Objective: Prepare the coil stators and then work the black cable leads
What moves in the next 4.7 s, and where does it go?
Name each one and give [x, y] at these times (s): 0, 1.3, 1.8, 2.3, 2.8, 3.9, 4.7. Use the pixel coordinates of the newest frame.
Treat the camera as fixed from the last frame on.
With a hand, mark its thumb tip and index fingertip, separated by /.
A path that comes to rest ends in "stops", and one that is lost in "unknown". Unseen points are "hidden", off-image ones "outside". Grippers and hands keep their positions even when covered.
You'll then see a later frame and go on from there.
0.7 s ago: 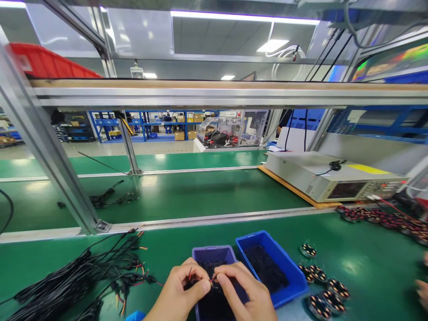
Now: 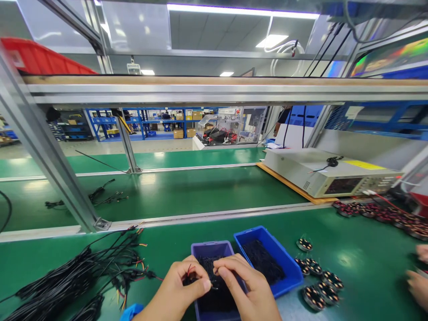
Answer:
black cable with colored leads: [201, 280] [201, 277] [198, 281] [203, 282] [202, 280] [205, 286] [204, 290]
small black sleeve: hidden hidden [218, 261] [213, 273] [211, 272] [210, 280] [209, 287]
left hand: [213, 276]/[205, 288] [203, 273]/[208, 280] [205, 269]/[208, 277] [209, 277]/[209, 286] [208, 275]/[211, 284] [210, 280]/[211, 294] [211, 286]/[209, 301]
right hand: [219, 264]/[211, 268] [213, 282]/[214, 285] [221, 257]/[215, 260] [216, 269]/[210, 269] [212, 271]/[208, 272] [219, 271]/[210, 281] [215, 278]/[210, 277]

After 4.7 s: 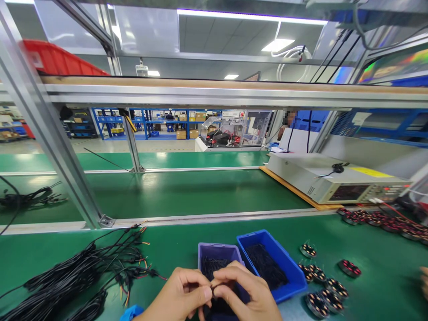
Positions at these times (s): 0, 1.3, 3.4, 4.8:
black cable with colored leads: [207, 290] [207, 299] hidden [116, 207]
left hand: [215, 286]/[211, 302] [214, 297]/[205, 288] unknown
right hand: [218, 278]/[213, 278] [216, 281]/[211, 296] unknown

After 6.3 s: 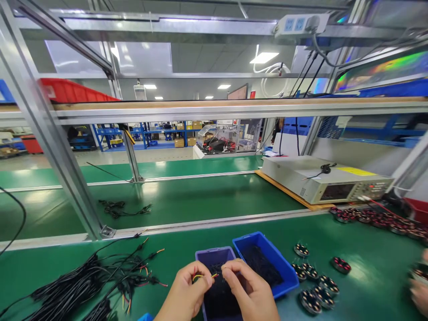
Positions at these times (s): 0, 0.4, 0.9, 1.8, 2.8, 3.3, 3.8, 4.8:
black cable with colored leads: [199, 280] [198, 280] [202, 283] [202, 281] [201, 282] [199, 279] [196, 309] [207, 279]
small black sleeve: [221, 269] [224, 271] [216, 277] [218, 276] [215, 278] [209, 281] hidden hidden
left hand: [215, 270]/[207, 281] [213, 272]/[207, 284] [217, 274]/[213, 286] [217, 270]/[210, 285] [216, 273]/[208, 290] [209, 277]/[206, 277] [206, 295]/[224, 315] [214, 271]/[214, 283]
right hand: [223, 266]/[220, 276] [228, 264]/[226, 281] [218, 272]/[218, 287] [221, 270]/[216, 273] [218, 269]/[208, 274] [214, 279]/[211, 286] [216, 290]/[213, 296] [226, 266]/[221, 274]

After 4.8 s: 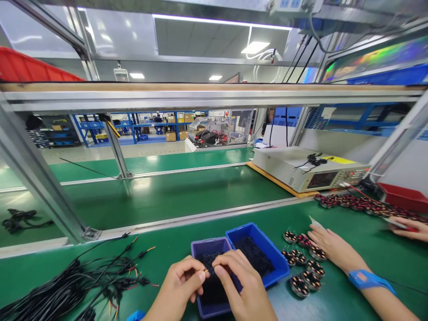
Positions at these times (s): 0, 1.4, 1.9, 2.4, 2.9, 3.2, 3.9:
black cable with colored leads: [199, 276] [205, 281] [206, 286] [207, 287] [205, 289] [204, 291] [204, 286]
left hand: [206, 268]/[207, 279] [211, 279]/[208, 288] [212, 281]/[209, 289] [213, 282]/[210, 290] [214, 288]/[207, 296] [215, 289]/[208, 300] [208, 293]/[204, 276]
right hand: [219, 261]/[214, 271] [217, 266]/[209, 272] [214, 269]/[207, 277] [213, 269]/[202, 266] [211, 270]/[201, 273] [212, 271]/[202, 276] [215, 280]/[208, 288]

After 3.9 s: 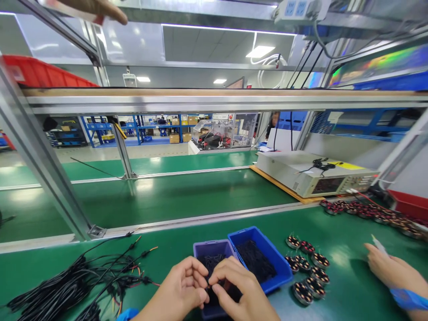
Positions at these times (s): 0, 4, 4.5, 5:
black cable with colored leads: [205, 287] [119, 217] stops
left hand: [209, 293]/[206, 277] outside outside [138, 315]/[147, 307]

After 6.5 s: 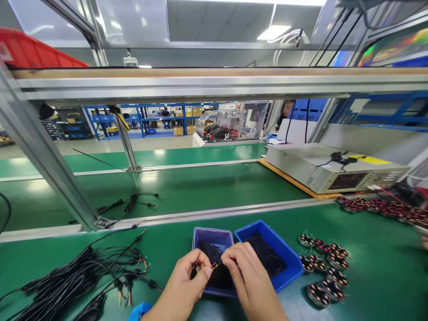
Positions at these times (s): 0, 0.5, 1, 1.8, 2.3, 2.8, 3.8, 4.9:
left hand: [216, 261]/[207, 271] [214, 265]/[207, 275] [215, 262]/[207, 273] [215, 260]/[207, 271] [216, 263]/[211, 272] [220, 271]/[213, 280] [217, 269]/[210, 272] [207, 259]/[205, 259]
right hand: [229, 254]/[224, 266] [227, 256]/[223, 269] [226, 257]/[222, 271] [226, 257]/[221, 269] [224, 262]/[213, 264] [219, 260]/[215, 263] [219, 268]/[213, 270] [215, 257]/[213, 264]

